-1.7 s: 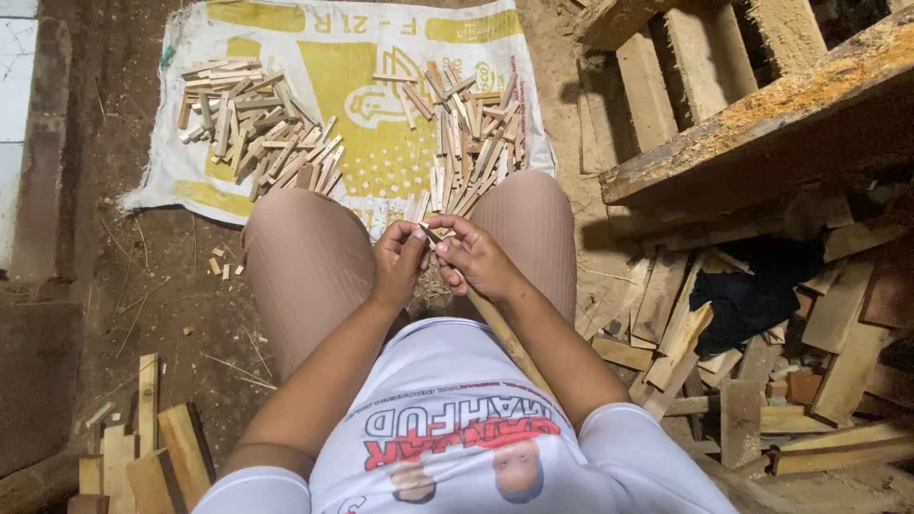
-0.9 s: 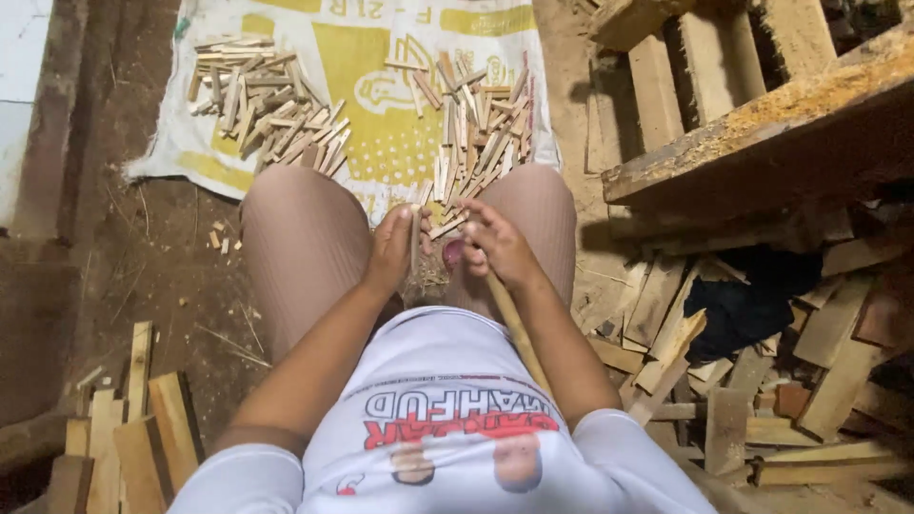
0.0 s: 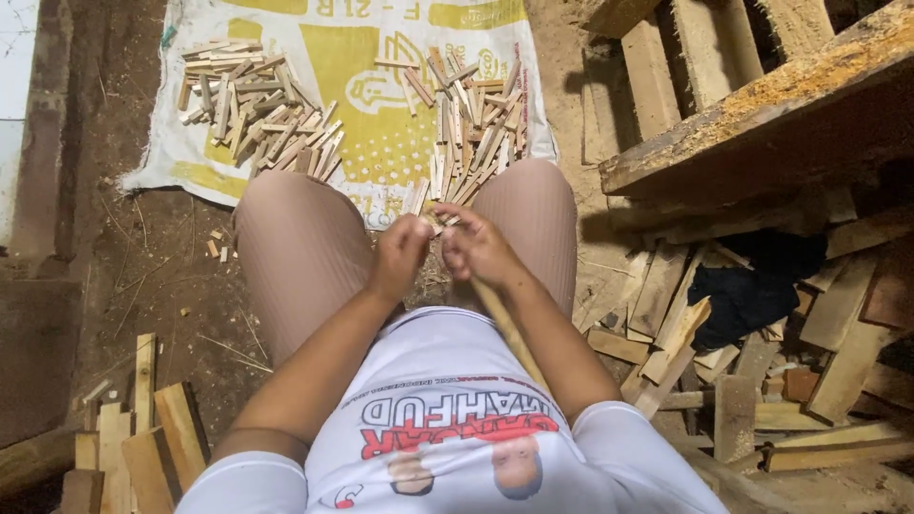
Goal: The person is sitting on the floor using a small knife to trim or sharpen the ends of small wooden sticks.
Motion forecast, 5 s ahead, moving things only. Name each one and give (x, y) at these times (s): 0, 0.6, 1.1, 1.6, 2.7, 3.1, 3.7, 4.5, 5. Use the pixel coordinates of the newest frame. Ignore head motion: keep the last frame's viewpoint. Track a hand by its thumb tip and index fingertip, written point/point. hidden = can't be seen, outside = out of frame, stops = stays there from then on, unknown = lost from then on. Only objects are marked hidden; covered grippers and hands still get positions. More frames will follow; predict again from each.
small flat wooden stick: (426, 223) (408, 236) (447, 242) (427, 228) (424, 222) (425, 227) (418, 238) (422, 222) (419, 215)
left hand: (424, 219)/(432, 234) (373, 211)/(398, 217) (446, 261)/(440, 226) (432, 237)/(432, 224) (425, 221)/(427, 216) (425, 222)/(424, 225) (403, 214)/(423, 222) (418, 220)/(430, 228) (408, 213)/(428, 211)
right hand: (450, 230)/(438, 205) (445, 240)/(445, 228) (463, 219)/(460, 205) (445, 241)/(441, 214) (447, 232)/(439, 207) (439, 236)/(431, 209) (469, 220)/(460, 198) (442, 233)/(431, 210) (445, 228)/(435, 200)

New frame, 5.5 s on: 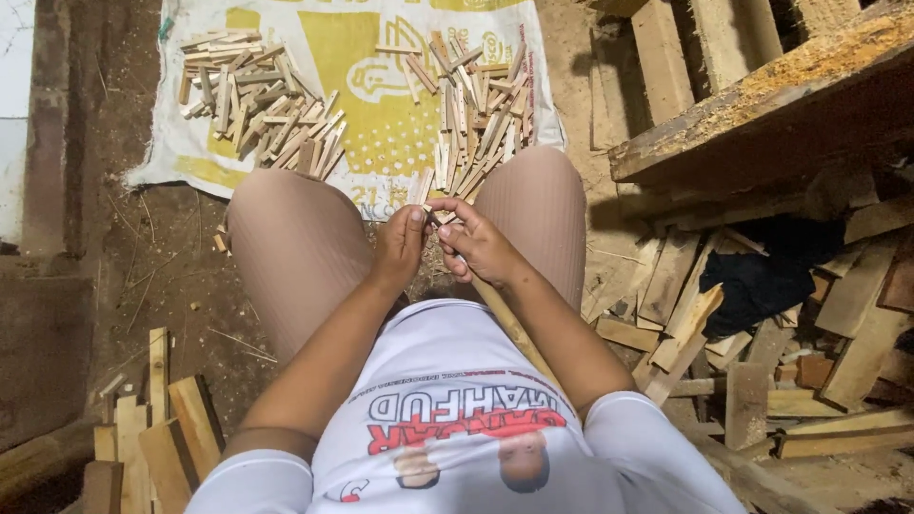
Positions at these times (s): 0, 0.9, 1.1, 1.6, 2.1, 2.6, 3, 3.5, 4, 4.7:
knife with long wooden handle: (490, 294) (470, 263) (443, 235) (367, 206) (419, 114) (411, 112) (410, 118) (396, 149) (376, 130) (467, 296)
small flat wooden stick: (426, 213) (401, 226) (376, 199) (333, 178) hidden hidden hidden hidden hidden hidden
small flat wooden stick: hidden hidden hidden hidden hidden hidden hidden hidden (281, 63) (396, 217)
left hand: (417, 210)/(435, 228) (394, 240)/(398, 226) (367, 212)/(366, 210) (322, 184)/(323, 197) (294, 158)/(301, 161) (341, 164)/(342, 170) (365, 165)/(366, 173) (356, 141)/(354, 153) (292, 71)/(285, 67) (398, 231)/(390, 218)
right hand: (443, 229)/(433, 202) (411, 217)/(424, 218) (384, 182)/(392, 183) (336, 159)/(344, 165) (412, 129)/(421, 131) (411, 122)/(413, 129) (411, 132)/(416, 133) (372, 107)/(386, 101) (315, 47)/(325, 43) (421, 234)/(413, 203)

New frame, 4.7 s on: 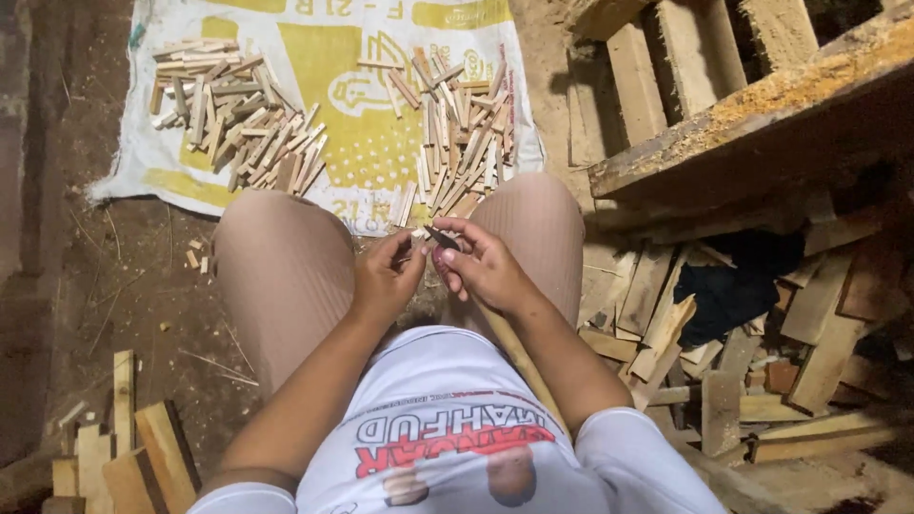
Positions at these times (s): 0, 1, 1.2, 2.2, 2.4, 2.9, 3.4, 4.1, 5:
knife with long wooden handle: (493, 317) (506, 306) (490, 307) (496, 302) (487, 306) (484, 309) (507, 295) (477, 305) (509, 295)
small flat wooden stick: (418, 236) (427, 236) (419, 227) (414, 249) (415, 223) (421, 227) (414, 253) (409, 225) (432, 237)
left hand: (420, 250)/(412, 236) (432, 245)/(427, 234) (418, 228)/(420, 222) (407, 221)/(424, 218) (411, 225)/(423, 222) (418, 231)/(417, 232) (412, 226)/(420, 237) (405, 225)/(415, 232) (404, 231)/(432, 218)
right hand: (447, 254)/(438, 222) (468, 234)/(460, 207) (448, 241)/(439, 211) (461, 229)/(452, 204) (450, 239)/(438, 215) (440, 246)/(431, 218) (473, 217)/(464, 191) (429, 240)/(418, 215) (462, 213)/(466, 199)

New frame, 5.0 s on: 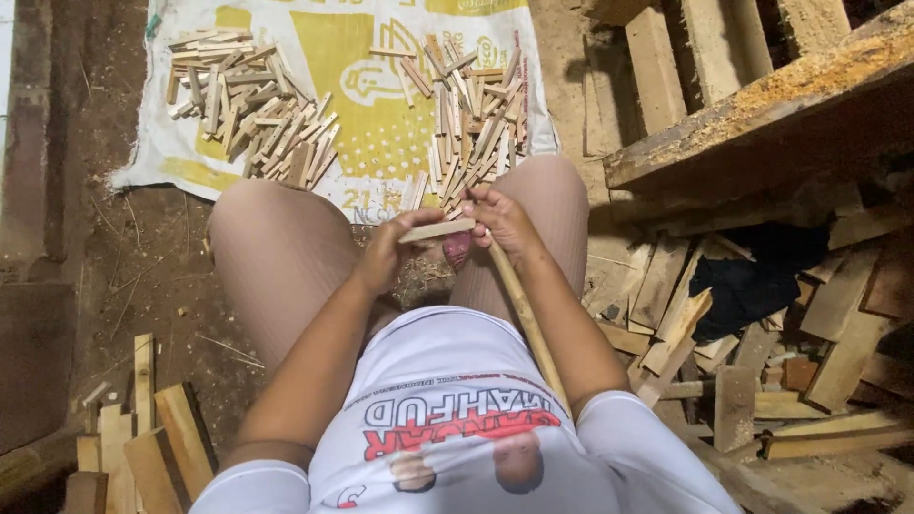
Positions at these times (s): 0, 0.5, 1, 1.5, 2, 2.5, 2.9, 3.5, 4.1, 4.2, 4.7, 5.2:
knife with long wooden handle: (514, 288) (507, 289) (488, 296) (488, 295) (502, 289) (484, 293) (505, 285) (483, 294) (483, 293) (481, 292) (498, 283) (479, 296)
small flat wooden stick: (437, 230) (434, 227) (426, 212) (428, 211) (424, 211) (421, 210) (417, 214) (417, 209) (416, 213) (414, 213) (406, 235) (414, 211)
left hand: (408, 223)/(437, 212) (439, 241)/(437, 216) (428, 229)/(427, 212) (429, 229)/(427, 213) (420, 215)/(429, 208) (420, 213)/(418, 216) (416, 215)/(416, 218) (412, 210)/(414, 209) (412, 214)/(412, 220) (411, 214)/(411, 221) (398, 213)/(418, 217) (408, 214)/(419, 229)
right hand: (467, 206)/(471, 192) (464, 211)/(458, 197) (440, 231)/(436, 207) (441, 230)/(436, 208) (463, 220)/(455, 196) (437, 228)/(430, 201) (467, 210)/(456, 187) (436, 224)/(427, 199) (433, 228)/(422, 205) (433, 229)/(422, 207) (461, 210)/(451, 188) (429, 230)/(421, 203)

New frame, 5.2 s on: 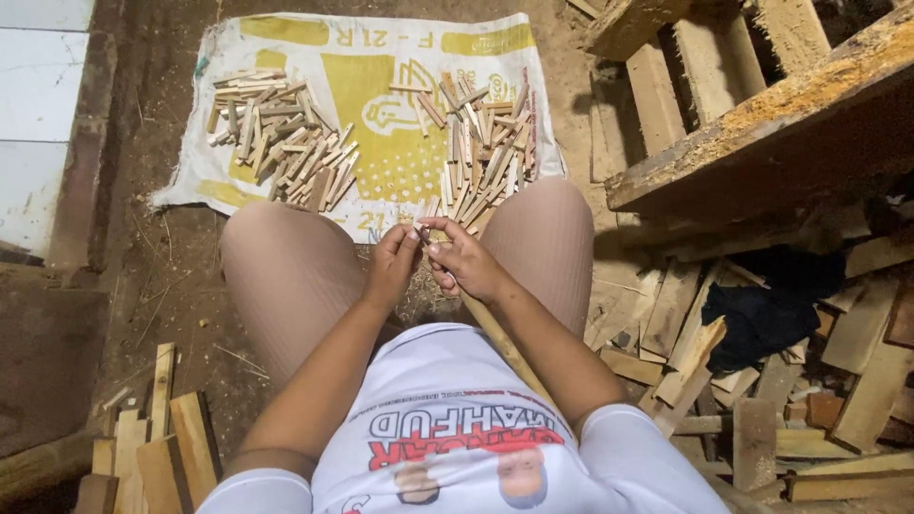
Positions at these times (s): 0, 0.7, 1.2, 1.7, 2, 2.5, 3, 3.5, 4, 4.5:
knife with long wooden handle: (478, 311) (501, 304) (496, 297) (463, 280) (423, 245) (380, 223) (450, 168) (447, 241) (454, 245) (464, 277)
small flat wooden stick: (418, 228) (418, 245) (409, 259) (391, 236) (370, 207) (348, 183) hidden hidden hidden hidden
left hand: (412, 231)/(423, 246) (414, 237)/(428, 251) (401, 236)/(420, 250) (384, 249)/(380, 241) (362, 211)/(359, 210) (329, 192)/(336, 199) (312, 190)/(319, 192) (346, 207)/(350, 212) (361, 211)/(364, 215) (376, 196)/(377, 196)
right hand: (432, 246)/(425, 221) (464, 232)/(455, 211) (455, 229)/(447, 207) (407, 227)/(414, 236) (373, 186)/(381, 192) (353, 169)/(367, 177) (444, 180)/(453, 184) (436, 199)/(449, 197) (443, 193)/(461, 195) (463, 205)/(467, 210)

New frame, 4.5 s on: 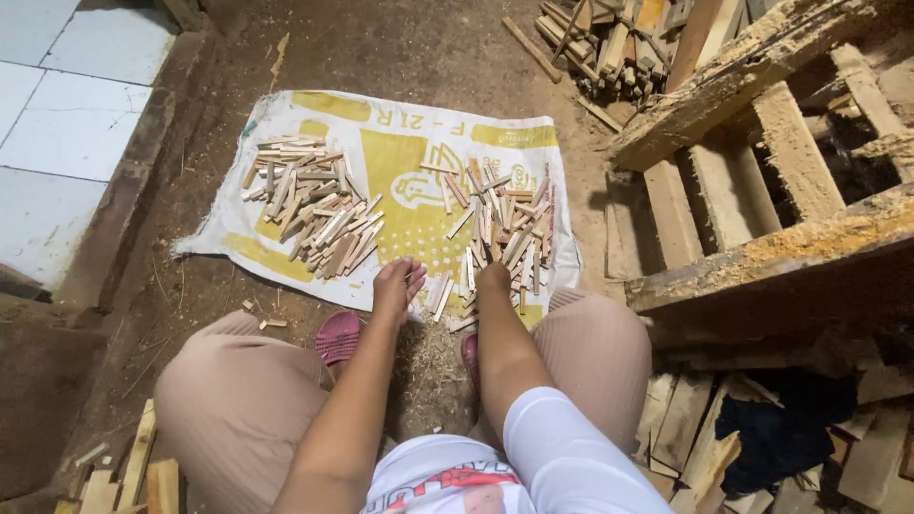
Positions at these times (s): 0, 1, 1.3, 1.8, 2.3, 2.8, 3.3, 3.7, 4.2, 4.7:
knife with long wooden handle: (476, 343) (467, 328) (481, 343) (480, 342) (532, 415) (519, 435) (511, 442) (513, 443) (517, 432) (514, 426)
small flat wooden stick: hidden hidden hidden (446, 261) (412, 317) (439, 345) (449, 349) (449, 349) (457, 346) (450, 335)
left hand: (406, 260)/(406, 259) (420, 270)/(419, 272) (436, 266)/(437, 267) (420, 266)/(429, 253) (412, 319)/(407, 299) (436, 348)/(432, 330) (456, 359)/(456, 344) (455, 359)/(458, 345) (462, 355)/(459, 347) (447, 336)/(458, 328)
right hand: (482, 273)/(485, 278) (490, 262)/(496, 273) (502, 265)/(506, 270) (432, 276)/(462, 275) (463, 327)/(462, 327) (486, 364)/(477, 339) (467, 367)/(463, 336) (466, 367)/(464, 336) (477, 357)/(468, 332) (483, 352)/(475, 325)

